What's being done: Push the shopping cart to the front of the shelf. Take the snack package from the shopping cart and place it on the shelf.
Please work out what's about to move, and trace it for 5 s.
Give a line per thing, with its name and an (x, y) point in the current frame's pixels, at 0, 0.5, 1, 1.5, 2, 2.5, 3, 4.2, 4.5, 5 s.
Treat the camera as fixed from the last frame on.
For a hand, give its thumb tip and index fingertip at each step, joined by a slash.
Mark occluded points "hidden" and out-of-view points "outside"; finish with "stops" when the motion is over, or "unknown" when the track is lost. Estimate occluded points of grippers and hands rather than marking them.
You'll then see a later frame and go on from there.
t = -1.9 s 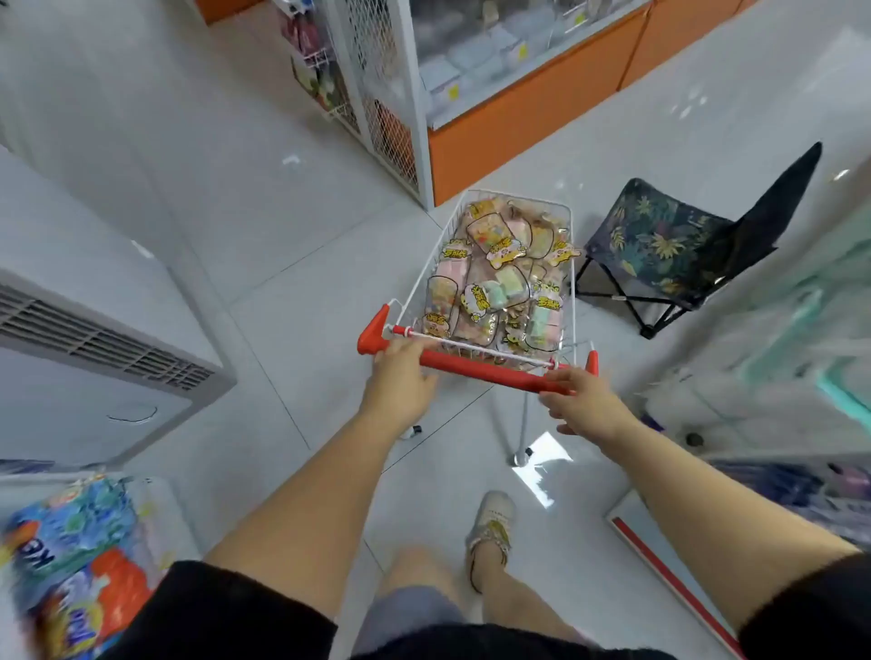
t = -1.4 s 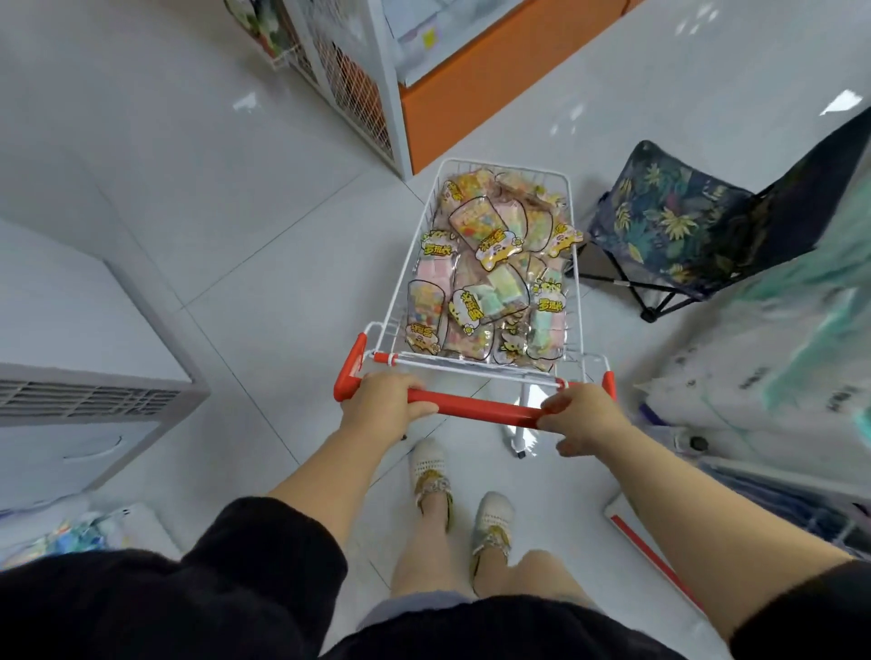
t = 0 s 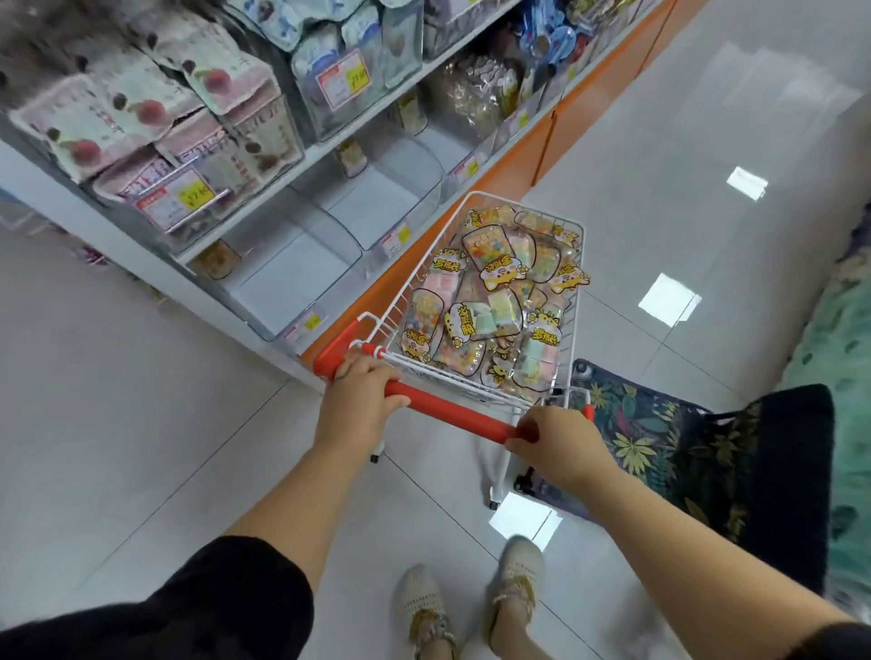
white wire shopping cart with red handle: (479, 320) (545, 240) (599, 188) (637, 164) (650, 170) (689, 153) (654, 167) (658, 156) stops
green and pink marshmallow packet: (485, 317) (485, 317) (485, 317) (485, 317) (485, 317) (485, 317) (485, 317) (485, 317) (632, 132) (616, 132)
left hand: (407, 398)/(397, 373) (477, 275)/(458, 254) (528, 222)/(531, 178) (538, 183)/(540, 170) (600, 182)/(572, 141) (584, 101)/(590, 102) (552, 161)/(571, 124) (613, 116)/(617, 85) (626, 109)/(611, 107) (625, 89)/(630, 96)
right hand: (509, 439)/(520, 443) (558, 326)/(562, 329) (569, 230)/(579, 241) (611, 181)/(602, 174) (643, 225)/(643, 223) (628, 186)/(624, 167) (589, 214)/(601, 178) (640, 142)/(640, 141) (641, 127)/(650, 108) (643, 107)/(635, 103)

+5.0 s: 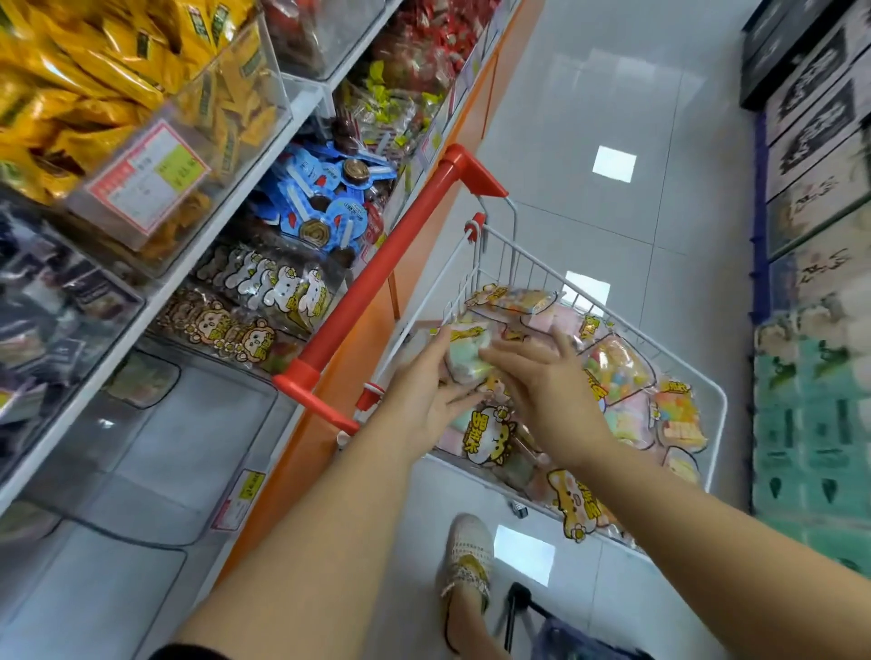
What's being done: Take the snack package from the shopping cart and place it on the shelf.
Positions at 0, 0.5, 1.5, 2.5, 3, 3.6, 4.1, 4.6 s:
green and pink marshmallow packet: (470, 351) (364, 409) (157, 560) (148, 444) (155, 392) (152, 373) (140, 369) (140, 379)
left hand: (456, 339)/(468, 344) (360, 413)/(345, 375) (131, 563)/(134, 579) (149, 468)/(110, 465) (158, 424)/(143, 414) (145, 394)/(140, 390) (155, 384)/(120, 389) (175, 374)/(128, 382)
right hand: (494, 372)/(479, 354) (477, 440)/(487, 426) (97, 574)/(208, 458) (159, 459)/(158, 447) (185, 408)/(159, 376) (180, 390)/(189, 364) (182, 391)/(151, 358) (178, 408)/(158, 388)

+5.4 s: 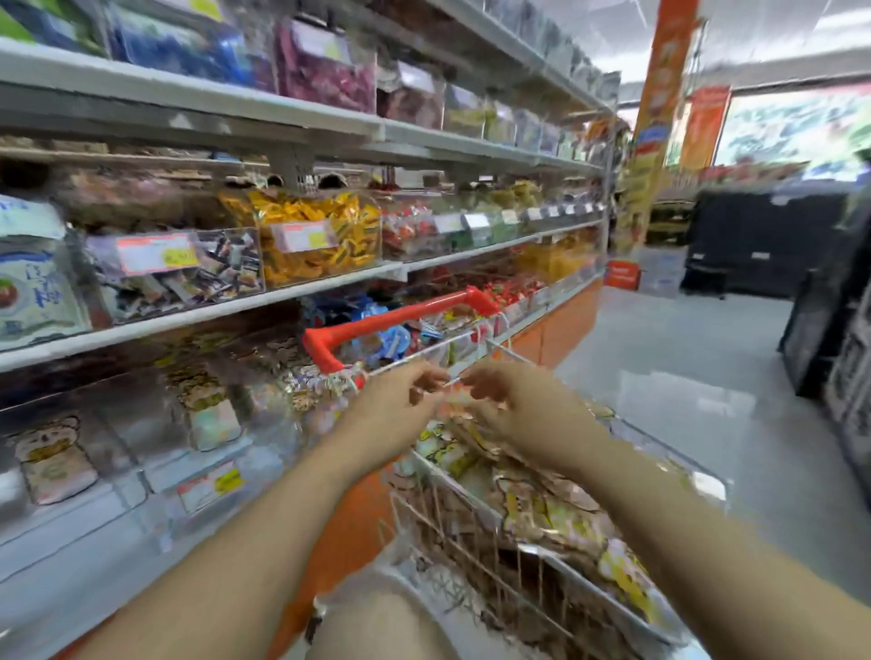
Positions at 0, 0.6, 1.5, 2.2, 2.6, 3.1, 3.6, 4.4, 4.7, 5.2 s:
bunch of orange fox candy packets: hidden (559, 448) (539, 388) (536, 457) (461, 466) (439, 466) (452, 476) (371, 476) (194, 511) outside
left hand: (445, 392)/(453, 382) (533, 454)/(532, 422) (536, 410)/(530, 386) (536, 442)/(517, 420) (433, 439)/(452, 442) (441, 468)/(415, 457) (450, 479)/(434, 463) (360, 470)/(349, 459) (192, 489)/(188, 481) outside
right hand: (469, 408)/(457, 385) (563, 423)/(565, 407) (539, 401)/(565, 410) (672, 532)/(658, 511) (564, 433)/(582, 428) (561, 520)/(542, 446) (567, 487)/(534, 431) (419, 431)/(431, 447) (196, 490)/(221, 513) outside

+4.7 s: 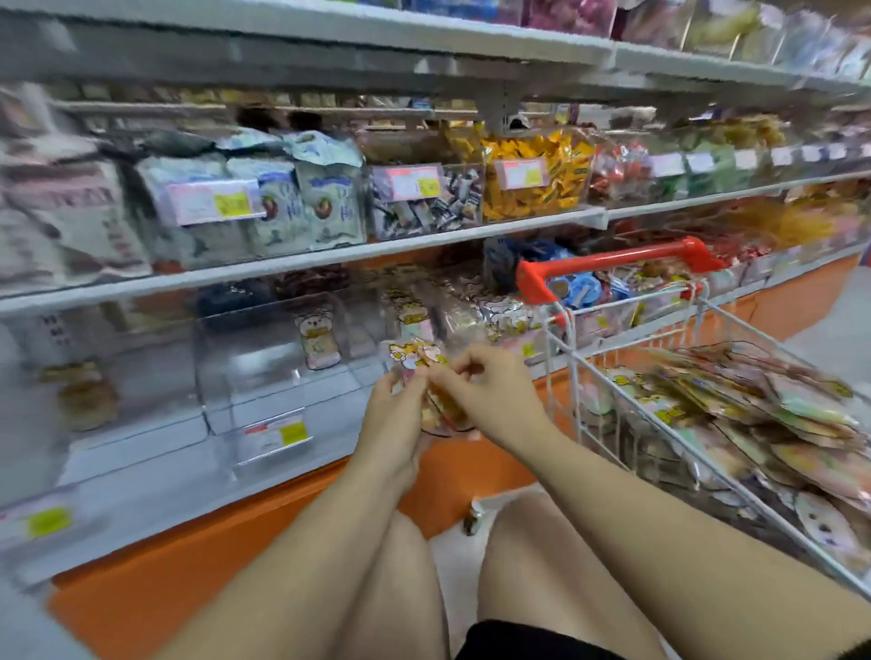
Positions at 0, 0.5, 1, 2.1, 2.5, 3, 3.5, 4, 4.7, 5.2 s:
bunch of orange fox candy packets: (429, 385) (253, 381) (117, 399) (153, 384) (138, 389) (137, 390) (123, 392) (123, 392) (122, 392) (114, 392)
left hand: (424, 370)/(416, 366) (239, 384)/(228, 371) (105, 419)/(96, 399) (128, 405)/(108, 409) (133, 408)/(105, 406) (121, 410)/(104, 393) (101, 417)/(73, 403) (99, 414)/(50, 393) (91, 384)/(91, 385) (79, 382)/(88, 379)
right hand: (433, 370)/(450, 391) (244, 383)/(271, 359) (123, 399)/(133, 374) (161, 358)/(155, 353) (150, 371)/(175, 342) (156, 405)/(179, 388) (134, 405)/(169, 380) (133, 396)/(164, 360) (151, 373)/(151, 363) (140, 393)/(152, 362)

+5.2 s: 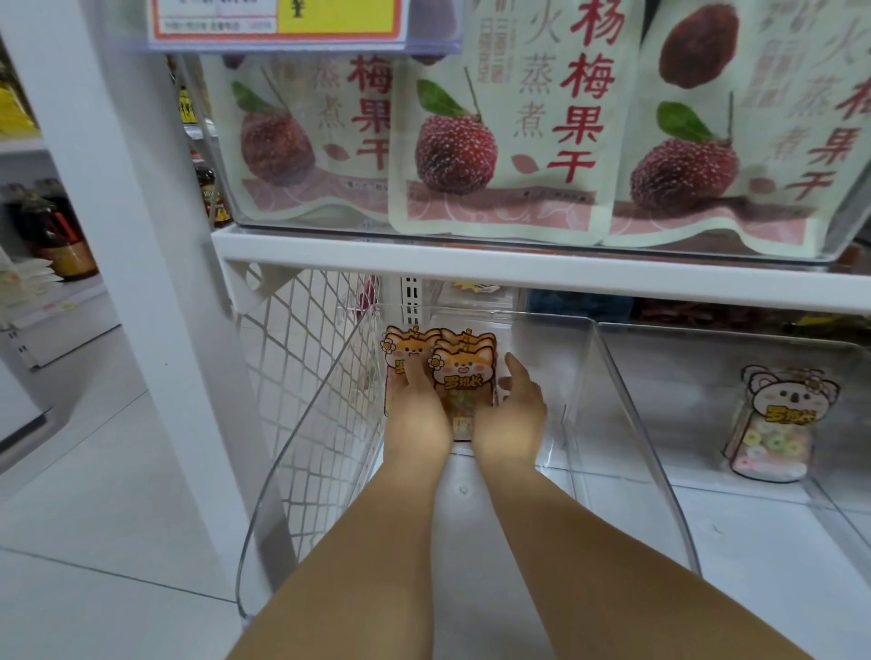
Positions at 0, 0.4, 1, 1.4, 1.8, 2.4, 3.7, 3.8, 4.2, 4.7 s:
left hand: (439, 363)/(442, 355) (433, 397)/(430, 366) (431, 397)/(418, 368) (641, 520)/(629, 460) unknown
right hand: (486, 396)/(509, 356) (492, 407)/(518, 367) (486, 405)/(518, 374) (760, 618)/(712, 557) unknown

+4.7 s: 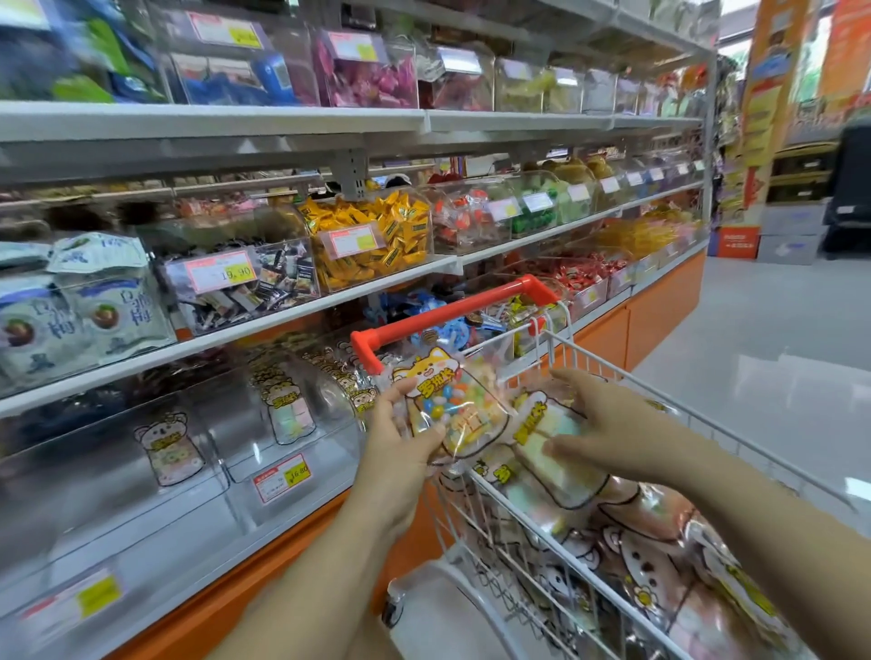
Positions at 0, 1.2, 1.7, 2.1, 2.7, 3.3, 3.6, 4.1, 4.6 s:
bunch of orange fox candy packets: (450, 403) (236, 468) outside outside outside outside outside outside outside
left hand: (447, 425)/(425, 381) (194, 474)/(207, 472) outside outside outside outside outside outside outside
right hand: (541, 447)/(545, 369) (240, 471)/(260, 437) outside outside outside outside outside outside outside

